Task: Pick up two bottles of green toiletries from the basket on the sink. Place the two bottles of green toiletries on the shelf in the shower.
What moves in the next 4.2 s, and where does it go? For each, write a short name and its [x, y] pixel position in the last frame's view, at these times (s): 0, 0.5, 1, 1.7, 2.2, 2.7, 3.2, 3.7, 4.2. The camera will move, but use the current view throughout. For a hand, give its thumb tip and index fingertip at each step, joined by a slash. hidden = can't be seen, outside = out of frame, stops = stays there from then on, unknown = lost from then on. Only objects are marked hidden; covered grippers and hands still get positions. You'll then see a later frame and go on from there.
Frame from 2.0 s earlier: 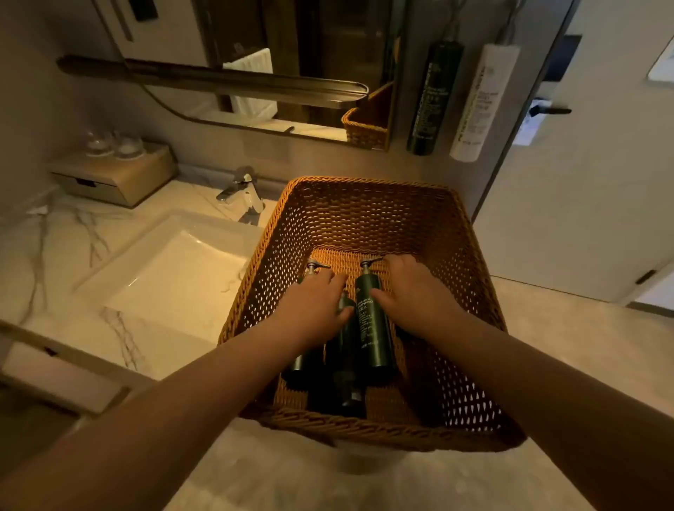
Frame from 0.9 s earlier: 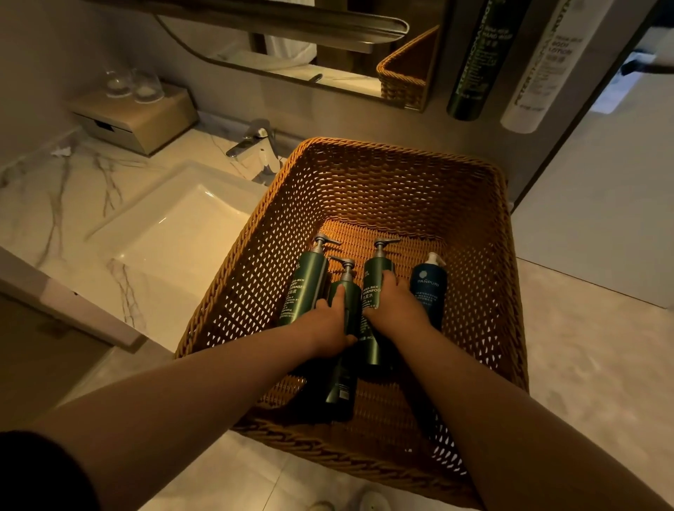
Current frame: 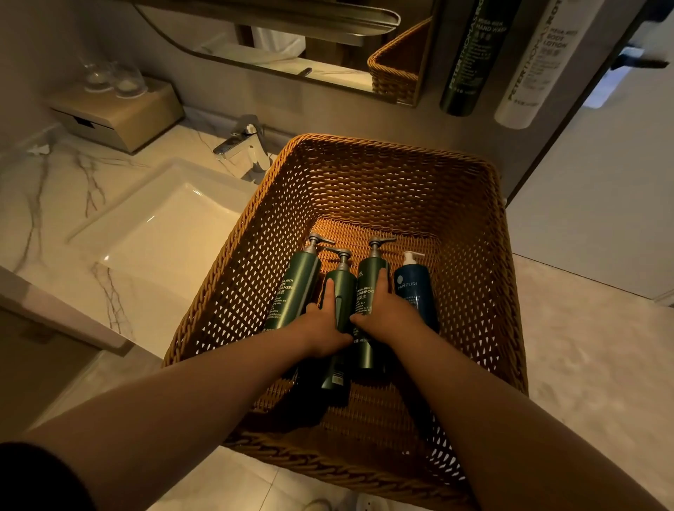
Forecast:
green pump bottle: [336, 327] [336, 326] [333, 296] [269, 253] outside hidden hidden hidden hidden
green shampoo pump bottle: [370, 312] [369, 314] [366, 288] [339, 245] [6, 410] hidden hidden hidden hidden
left hand: [352, 337]/[328, 276] [354, 328]/[325, 273] [348, 298]/[313, 245] [305, 253]/[214, 153] outside unknown
right hand: [350, 316]/[384, 263] [350, 323]/[388, 267] [347, 296]/[380, 244] [316, 259]/[344, 178] [45, 417]/[8, 283] unknown

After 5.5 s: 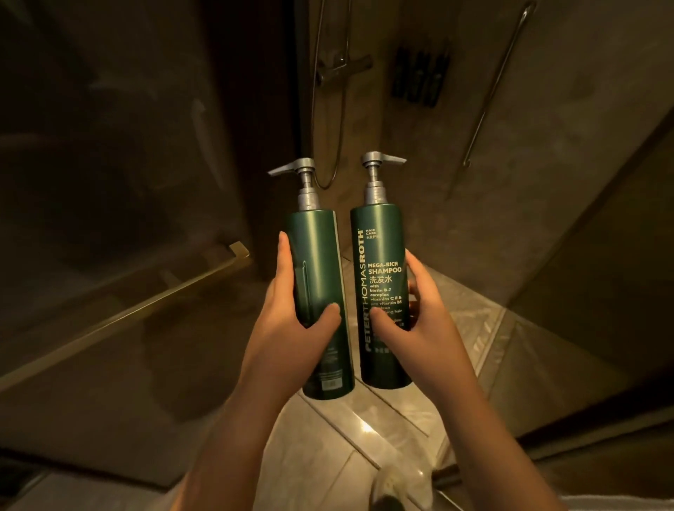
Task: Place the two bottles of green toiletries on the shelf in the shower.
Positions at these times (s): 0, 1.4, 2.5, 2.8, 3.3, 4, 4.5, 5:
green pump bottle: [319, 300] [423, 98] [314, 27] outside outside outside outside outside
green shampoo pump bottle: [381, 293] [462, 90] [335, 20] outside outside outside outside outside
left hand: [341, 304]/[280, 227] [431, 103]/[407, 60] [332, 21]/outside outside outside outside [252, 32]/outside [236, 28]/outside
right hand: [370, 312]/[396, 246] [450, 111]/[469, 78] [333, 35]/outside [309, 13]/outside [288, 5]/outside [262, 3]/outside [269, 20]/outside [252, 18]/[256, 6]

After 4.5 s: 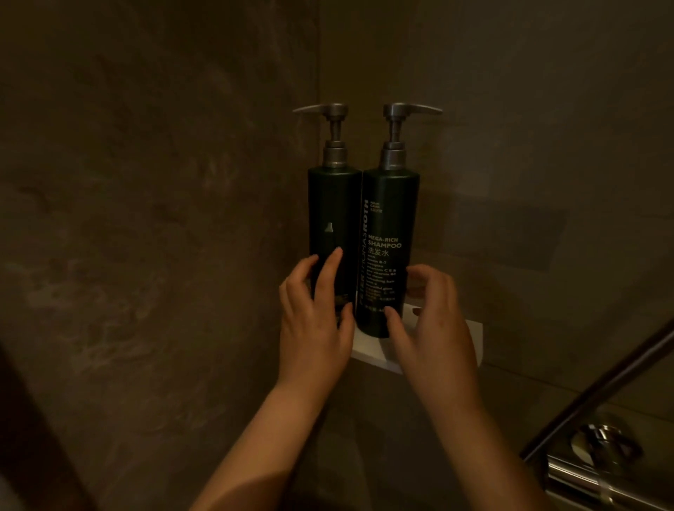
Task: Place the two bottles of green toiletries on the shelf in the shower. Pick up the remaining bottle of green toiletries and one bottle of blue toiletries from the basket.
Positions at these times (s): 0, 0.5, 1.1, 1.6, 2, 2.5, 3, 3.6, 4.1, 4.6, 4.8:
green pump bottle: [334, 240] [323, 232] [321, 227] [321, 227] [321, 227] hidden hidden hidden hidden hidden hidden
green shampoo pump bottle: [385, 250] [370, 238] [363, 234] [362, 234] [362, 234] hidden hidden hidden hidden hidden hidden
left hand: [347, 307]/[331, 250] [337, 287]/[323, 234] [334, 293]/[315, 240] [260, 392]/[246, 349] outside unknown
right hand: [384, 306]/[403, 268] [368, 287]/[384, 276] [363, 287]/[377, 282] [307, 374]/[306, 325] outside unknown

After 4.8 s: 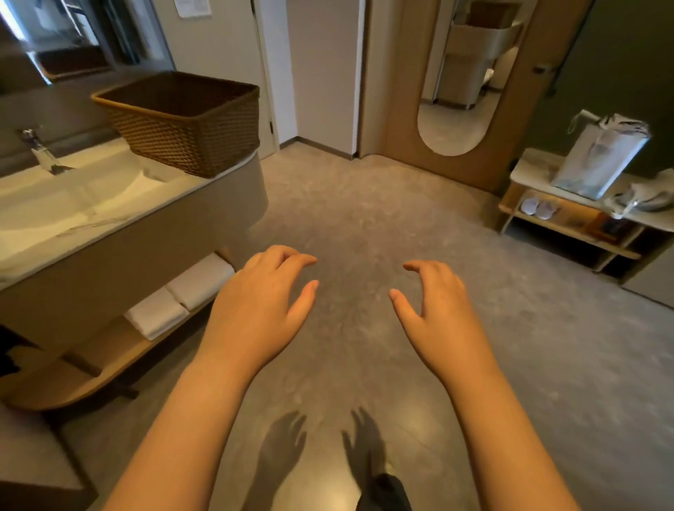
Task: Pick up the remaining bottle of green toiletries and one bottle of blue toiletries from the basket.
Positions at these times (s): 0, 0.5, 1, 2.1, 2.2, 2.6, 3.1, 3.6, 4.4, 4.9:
green pump bottle: hidden hidden hidden [181, 114] [181, 114] [181, 114] [181, 114] [182, 141] [188, 143] [189, 144]
left hand: [315, 282]/[313, 262] [340, 155]/[332, 147] [294, 127]/[292, 122] [210, 87]/[204, 83] [208, 81]/[202, 77] [201, 90]/[191, 86] [178, 103]/[161, 97] [176, 134]/[154, 130] [195, 146]/[172, 133] [203, 150]/[172, 134]
right hand: [391, 288]/[403, 261] [395, 160]/[400, 139] [331, 139]/[334, 122] [238, 87]/[234, 76] [235, 80]/[231, 70] [223, 81]/[217, 72] [189, 84]/[183, 76] [199, 119]/[191, 109] [210, 131]/[197, 121] [213, 136]/[198, 123]

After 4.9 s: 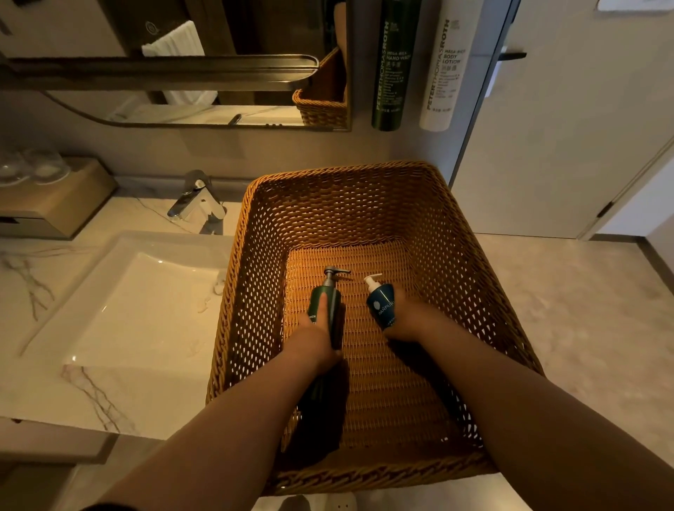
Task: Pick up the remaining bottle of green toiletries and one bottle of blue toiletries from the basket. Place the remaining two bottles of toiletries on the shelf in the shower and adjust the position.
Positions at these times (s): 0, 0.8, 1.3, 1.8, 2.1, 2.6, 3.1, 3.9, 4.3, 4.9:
green pump bottle: [319, 339] [324, 333] [281, 331] outside outside hidden hidden hidden hidden hidden
small blue pump bottle: [385, 309] [378, 313] [356, 281] [275, 369] outside hidden hidden hidden hidden hidden
left hand: [340, 354]/[322, 290] [342, 344]/[314, 279] [310, 332]/[251, 257] [211, 472]/[45, 398] outside unknown
right hand: [385, 336]/[394, 280] [378, 338]/[387, 288] [344, 307]/[350, 239] [261, 414]/[245, 297] outside/[49, 448] unknown

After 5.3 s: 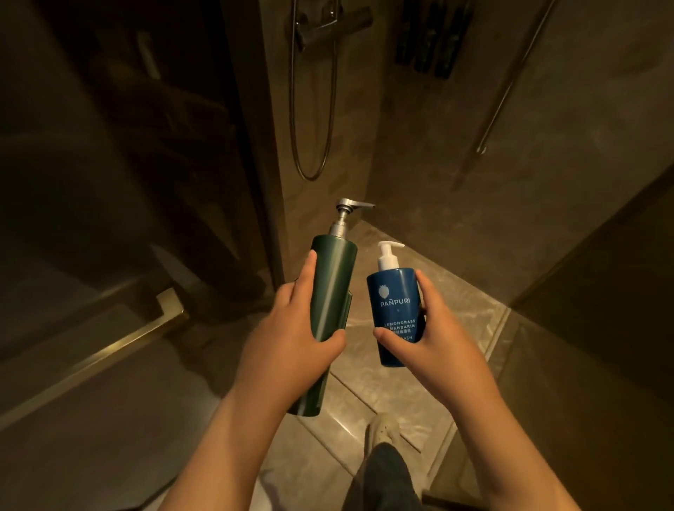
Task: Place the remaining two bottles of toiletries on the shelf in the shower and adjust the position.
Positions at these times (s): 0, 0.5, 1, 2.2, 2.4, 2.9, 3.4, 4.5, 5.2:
green pump bottle: [322, 318] [382, 170] [397, 102] outside outside outside outside outside outside
small blue pump bottle: [397, 314] [424, 165] [430, 98] outside outside outside outside outside outside
left hand: [350, 329]/[310, 245] [400, 184]/[376, 112] [412, 115]/[388, 51] outside outside outside outside outside outside
right hand: [372, 332]/[415, 264] [408, 176]/[435, 130] [417, 108]/[438, 67] outside outside outside outside outside outside

